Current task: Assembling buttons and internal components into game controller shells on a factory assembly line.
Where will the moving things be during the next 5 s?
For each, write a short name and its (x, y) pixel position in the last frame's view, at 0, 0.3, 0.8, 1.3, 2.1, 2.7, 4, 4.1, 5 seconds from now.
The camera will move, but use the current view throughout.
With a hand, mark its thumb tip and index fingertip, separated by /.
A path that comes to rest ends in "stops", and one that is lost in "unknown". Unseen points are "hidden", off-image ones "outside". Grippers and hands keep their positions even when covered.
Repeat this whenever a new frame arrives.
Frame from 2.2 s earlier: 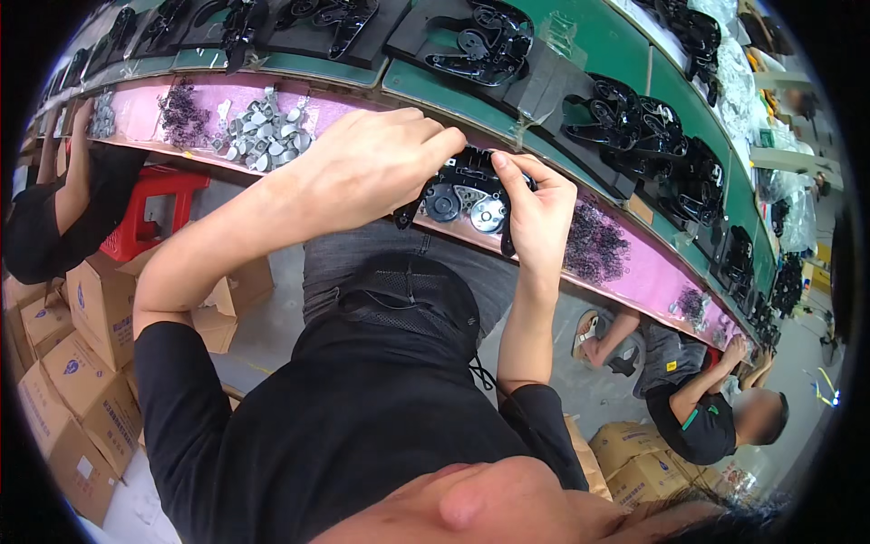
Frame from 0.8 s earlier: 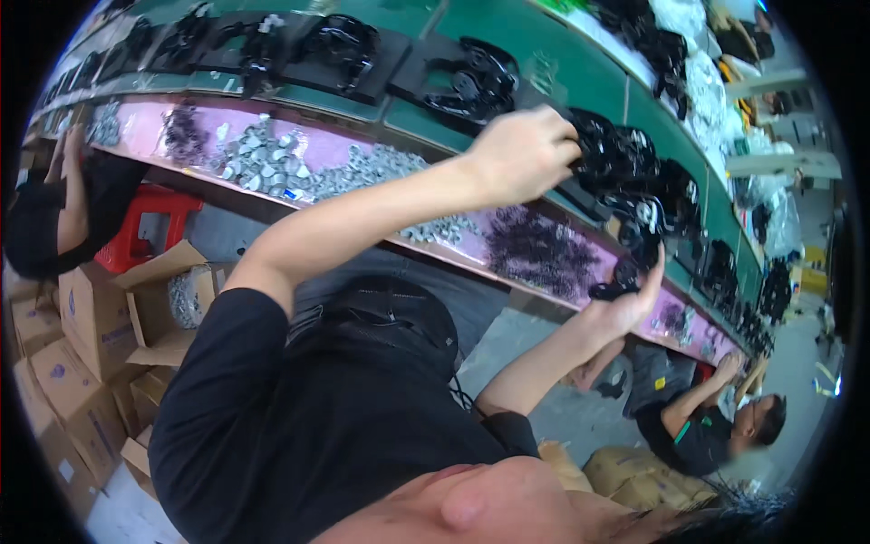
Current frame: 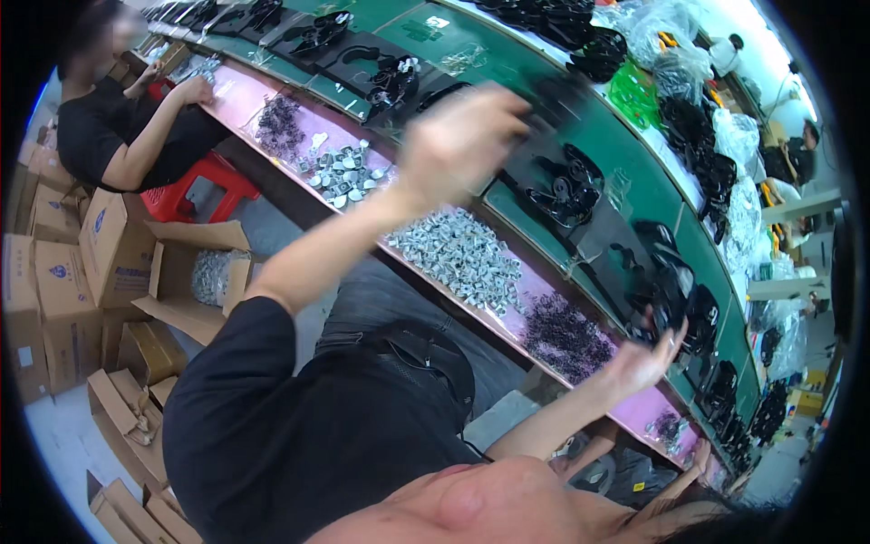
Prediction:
black controller shell: (655, 292) (630, 255) (637, 269) stops
black controller shell: (546, 106) (360, 48) (377, 81) stops
small grey plastic bracket: hidden hidden hidden hidden (438, 214) (494, 281) (397, 230) (380, 217) (381, 213)
small black spring: hidden hidden hidden hidden hidden (506, 263) (405, 225) hidden hidden
left hand: (505, 143)/(515, 128) (344, 69)/(347, 56) (405, 198)/(405, 189) (432, 193)/(431, 189) (435, 216)/(438, 207) (486, 282)/(490, 273) (391, 236)/(399, 221) (376, 224)/(382, 209) (376, 219)/(383, 203)
right hand: (675, 330)/(684, 314) (639, 277)/(648, 267) (629, 303)/(656, 300) (531, 278)/(530, 270) (528, 291)/(533, 286) (508, 265)/(507, 255) (420, 215)/(416, 210) (410, 207)/(415, 201) (413, 216)/(416, 193)

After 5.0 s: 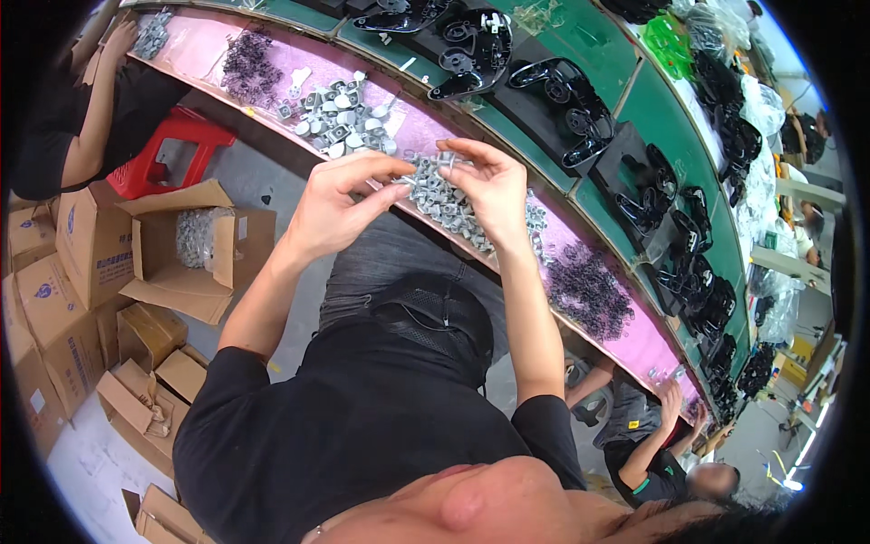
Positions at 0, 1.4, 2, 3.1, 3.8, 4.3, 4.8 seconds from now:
black controller shell: (650, 190) (650, 190) (650, 190) (657, 234) (525, 216) (509, 208) (500, 211)
small grey plastic bracket: (406, 181) (490, 225) (490, 225) (491, 215) (520, 195) (509, 187) (496, 187)
grey trigger button: (446, 160) (502, 213) (491, 212) (496, 206) (512, 189) (502, 179) (489, 181)
left hand: (401, 188)/(408, 167) (470, 227)/(486, 216) (473, 224)/(487, 208) (485, 224)/(503, 197) (501, 204)/(517, 181) (485, 186)/(507, 157) (469, 187)/(478, 176)
right hand: (442, 172)/(444, 142) (502, 224)/(496, 198) (498, 220)/(492, 200) (673, 249)/(674, 243) (547, 214)/(553, 198) (538, 210)/(544, 196) (533, 201)/(530, 189)

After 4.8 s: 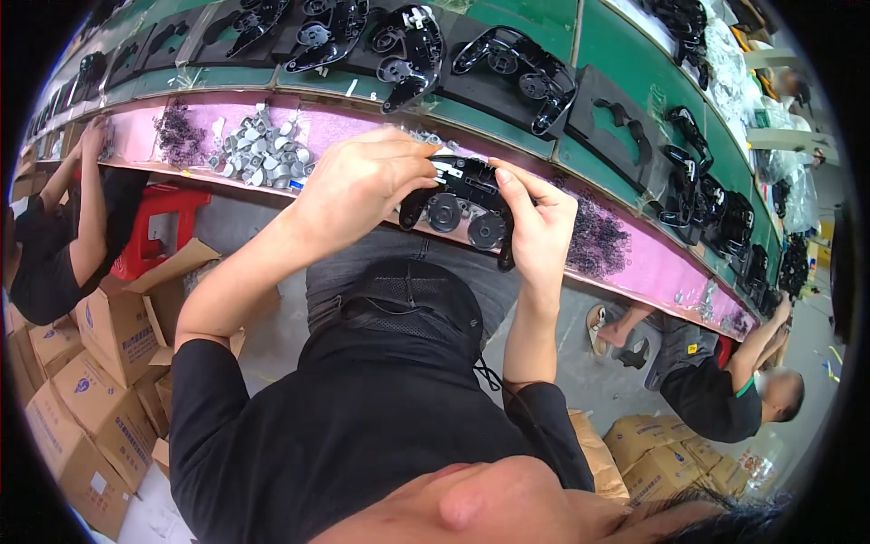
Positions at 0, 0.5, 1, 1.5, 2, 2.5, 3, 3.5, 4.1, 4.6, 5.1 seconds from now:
black controller shell: (462, 197) (453, 198) (600, 149) (634, 144) stops
small grey plastic bracket: (450, 173) (441, 168) (612, 118) hidden hidden hidden hidden hidden hidden hidden hidden
grey trigger button: (440, 169) (432, 165) (607, 112) hidden hidden hidden hidden hidden hidden hidden hidden
small grey plastic bracket: hidden hidden hidden hidden hidden hidden hidden hidden (465, 174) (435, 174) (416, 172)
small black spring: hidden hidden hidden hidden hidden hidden (516, 172) (516, 180) (507, 174) (457, 157) (423, 158)
left hand: (420, 182)/(426, 167) (410, 181)/(416, 168) (362, 145)/(369, 129) (292, 133)/(292, 126) (297, 151)/(298, 142) (392, 165)/(397, 154) (465, 173)/(466, 170) (467, 181)/(465, 176) (461, 183)/(468, 173) (427, 185)/(430, 171) (408, 183)/(413, 161)
right hand: (498, 173)/(493, 160) (494, 167)/(486, 157) (630, 163)/(619, 148) (652, 155)/(679, 158) (527, 182)/(527, 176) (501, 187)/(505, 184) (516, 177)/(521, 162) (524, 181)/(529, 166) (515, 178)/(519, 160) (459, 161)/(462, 141) (428, 163)/(428, 145)

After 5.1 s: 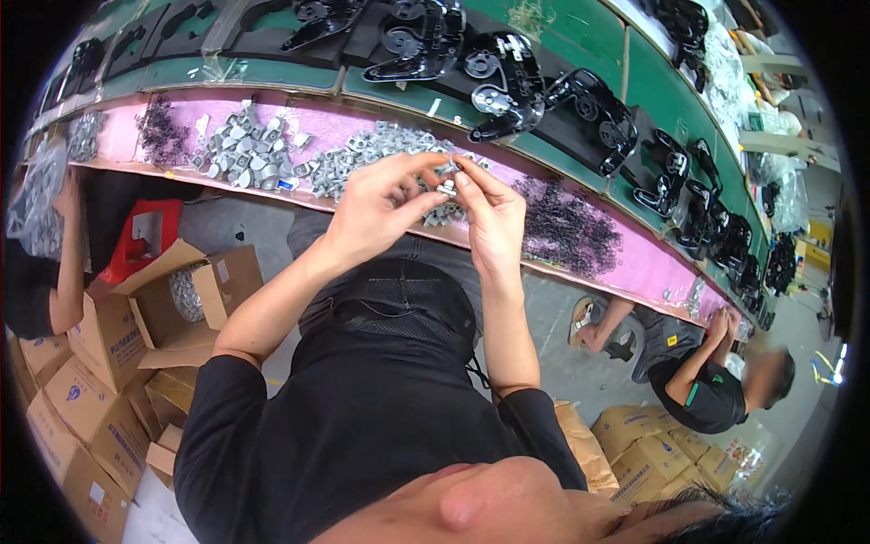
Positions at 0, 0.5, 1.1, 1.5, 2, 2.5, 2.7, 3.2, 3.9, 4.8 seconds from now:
black controller shell: (597, 114) (597, 114) (597, 114) (597, 114) (597, 114) (597, 114) (597, 114) (597, 114) (595, 147) (352, 144)
small grey plastic bracket: (446, 189) (366, 167) (271, 170) (309, 179) (365, 172) (379, 182) (390, 187) (381, 185) (371, 159) (372, 129)
grey trigger button: hidden hidden hidden (335, 136) (370, 158) (373, 170) (381, 179) (384, 174) (370, 148) (361, 128)
left hand: (437, 200)/(443, 177) (356, 191)/(358, 165) (269, 182)/(267, 160) (308, 190)/(307, 167) (358, 190)/(360, 171) (359, 192)/(359, 179) (369, 190)/(368, 157) (381, 195)/(387, 162) (362, 169)/(367, 131) (351, 147)/(349, 120)
right hand: (457, 178)/(455, 156) (374, 159)/(367, 146) (312, 145)/(307, 138) (338, 137)/(328, 126) (391, 155)/(372, 142) (390, 174)/(381, 158) (395, 182)/(388, 162) (595, 143)/(610, 143) (652, 169)/(637, 154) (437, 157)/(435, 135)

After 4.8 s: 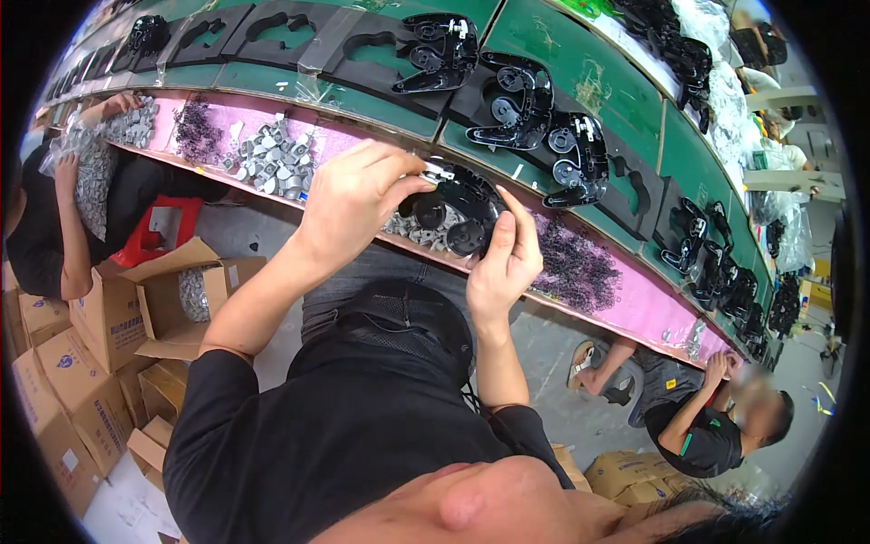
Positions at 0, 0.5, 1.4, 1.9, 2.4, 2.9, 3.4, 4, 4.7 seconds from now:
black controller shell: (455, 204) (439, 208) (427, 198) (331, 52) (396, 49) stops
small grey plastic bracket: (442, 174) (427, 185) (401, 176) hidden hidden hidden hidden hidden hidden
grey trigger button: (431, 171) (418, 181) (402, 165) hidden hidden hidden hidden hidden hidden
small black spring: hidden hidden hidden hidden hidden (489, 193) (492, 194) (469, 189) (394, 171)
left hand: (418, 189)/(420, 161) (403, 192)/(401, 173) (383, 190)/(393, 159) (310, 64)/(308, 54) (321, 131)/(324, 123) (318, 166)/(324, 157) (340, 165)/(338, 157) (328, 161)/(328, 142) (365, 197)/(369, 182)
right hand: (504, 212)/(500, 188) (501, 199)/(481, 188) (496, 182)/(465, 187) (549, 207)/(547, 202) (492, 212)/(494, 205) (489, 199)/(494, 180) (497, 199)/(500, 182) (471, 193)/(476, 173) (398, 173)/(395, 157)

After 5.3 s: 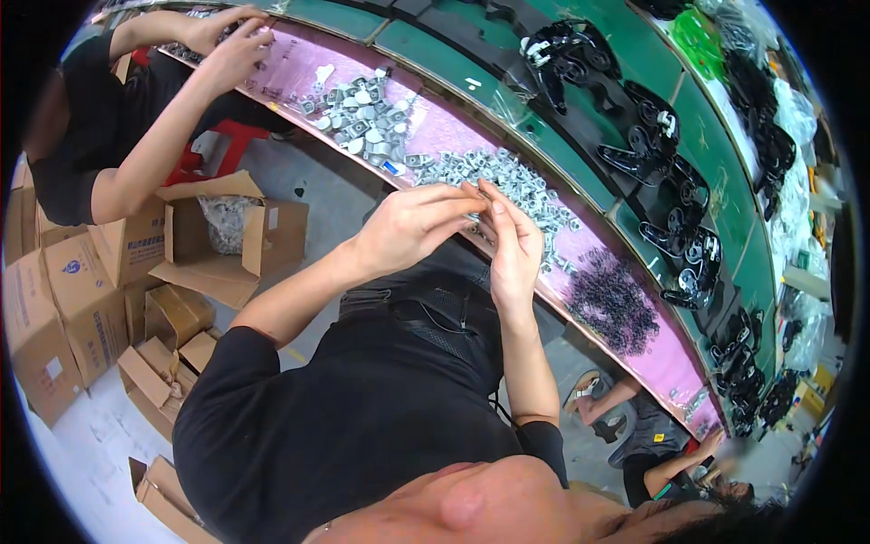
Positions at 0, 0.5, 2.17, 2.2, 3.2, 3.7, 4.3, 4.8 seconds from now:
black controller shell: (678, 204) (678, 204) (678, 204) (678, 204) (686, 227) (708, 255) (540, 216) (503, 201)
small grey plastic bracket: (478, 204) (377, 153) (471, 198) (472, 198) (495, 219) (493, 189) (526, 180) (504, 173)
grey trigger button: hidden hidden (473, 184) (472, 185) (502, 211) (497, 180) (514, 172) (496, 165)
left hand: (461, 222)/(477, 200) (370, 165)/(372, 139) (450, 200)/(455, 189) (452, 201)/(457, 189) (489, 228)/(509, 200) (483, 198)/(500, 164) (504, 189)/(520, 159) (479, 174)/(501, 144)
right hand: (499, 198)/(480, 177) (415, 165)/(416, 151) (485, 190)/(475, 171) (485, 191)/(476, 172) (700, 227)/(702, 231) (734, 254)/(732, 241) (548, 187)/(561, 170) (528, 188)/(534, 170)

